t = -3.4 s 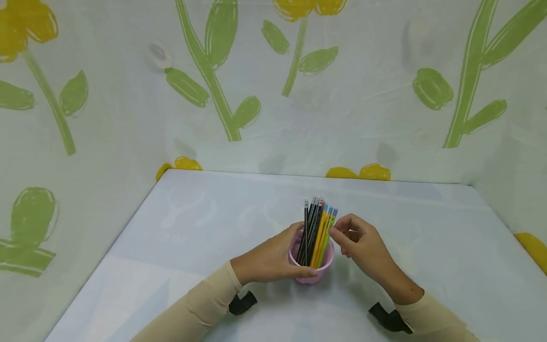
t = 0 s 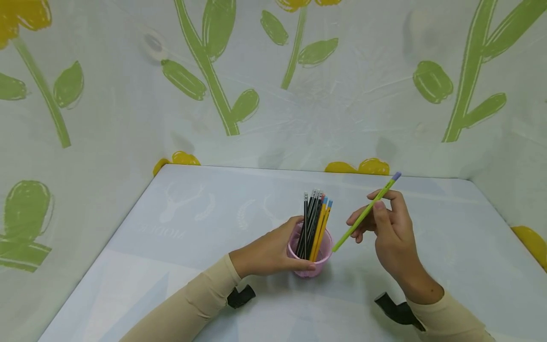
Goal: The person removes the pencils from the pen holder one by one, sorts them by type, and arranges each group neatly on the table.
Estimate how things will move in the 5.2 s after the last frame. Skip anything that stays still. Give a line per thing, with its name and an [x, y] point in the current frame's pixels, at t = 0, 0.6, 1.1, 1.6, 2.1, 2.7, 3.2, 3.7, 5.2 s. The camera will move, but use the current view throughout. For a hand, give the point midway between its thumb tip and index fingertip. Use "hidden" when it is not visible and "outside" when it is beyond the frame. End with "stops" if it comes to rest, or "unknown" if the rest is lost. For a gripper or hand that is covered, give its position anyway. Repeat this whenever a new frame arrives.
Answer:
lime green pencil with purple eraser: [367, 212] [367, 210] [353, 214] [344, 220] [343, 227] [342, 235] [344, 241] [344, 244] [344, 250]
right hand: [370, 202] [369, 196] [352, 203] [343, 212] [341, 216] [339, 223] [338, 229] [337, 237] [329, 228]

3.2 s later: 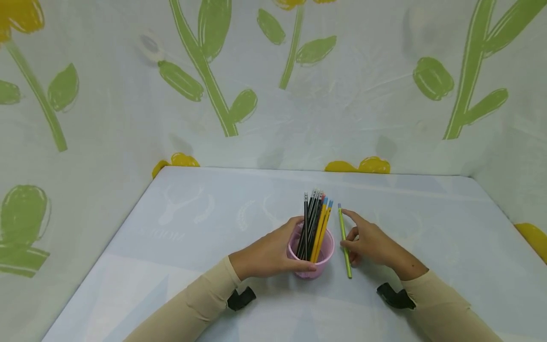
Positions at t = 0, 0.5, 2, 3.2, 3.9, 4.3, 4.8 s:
right hand: [339, 230] [338, 237] [330, 229] [323, 230] [322, 230] [322, 230] [327, 228]

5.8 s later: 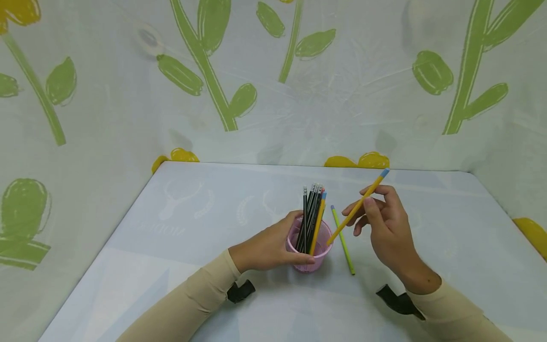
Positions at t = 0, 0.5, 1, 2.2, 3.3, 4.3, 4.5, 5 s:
yellow pencil with blue eraser: [358, 207] [365, 203] [358, 204] [351, 217] [349, 231] [348, 240] stops
right hand: [362, 196] [368, 191] [356, 196] [349, 206] [344, 216] [340, 226] [339, 227] [334, 235]

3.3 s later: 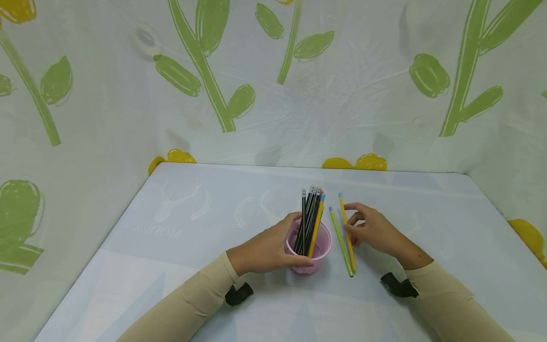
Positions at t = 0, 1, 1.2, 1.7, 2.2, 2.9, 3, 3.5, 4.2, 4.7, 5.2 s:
yellow pencil with blue eraser: [347, 233] [346, 241] stops
right hand: [342, 217] [338, 227] [337, 228] [332, 236] [332, 238] [329, 227] [330, 226] [331, 200] [323, 210] [319, 217] [321, 218]

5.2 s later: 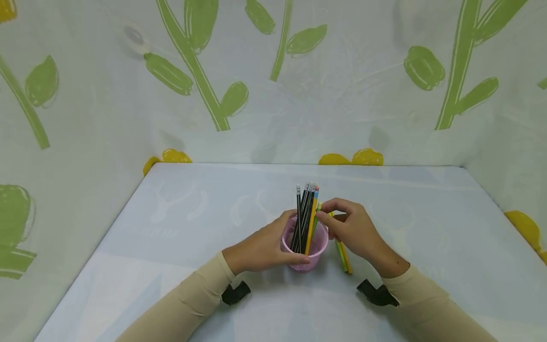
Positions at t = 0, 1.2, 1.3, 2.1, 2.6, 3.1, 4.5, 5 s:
green pencil with black tip: [315, 222] [332, 214] [335, 212] [355, 206] [344, 217] [343, 220] [345, 232] [345, 233]
right hand: [316, 215] [342, 192] [346, 190] [362, 178] [343, 193] [340, 198] [337, 218] [336, 221]

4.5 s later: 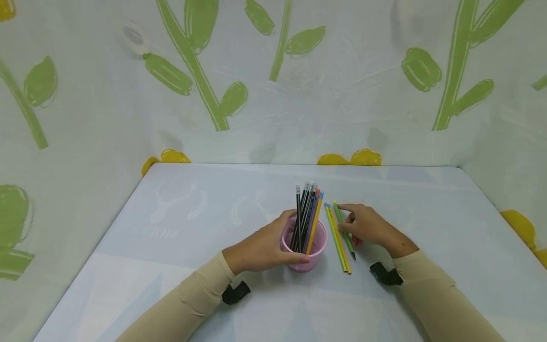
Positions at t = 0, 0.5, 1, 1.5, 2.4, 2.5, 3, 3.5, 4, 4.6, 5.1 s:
right hand: [336, 217] [335, 220] [334, 221] [333, 222] [333, 222] [333, 222] [332, 214] [324, 209] [318, 211] [313, 218] [315, 220]

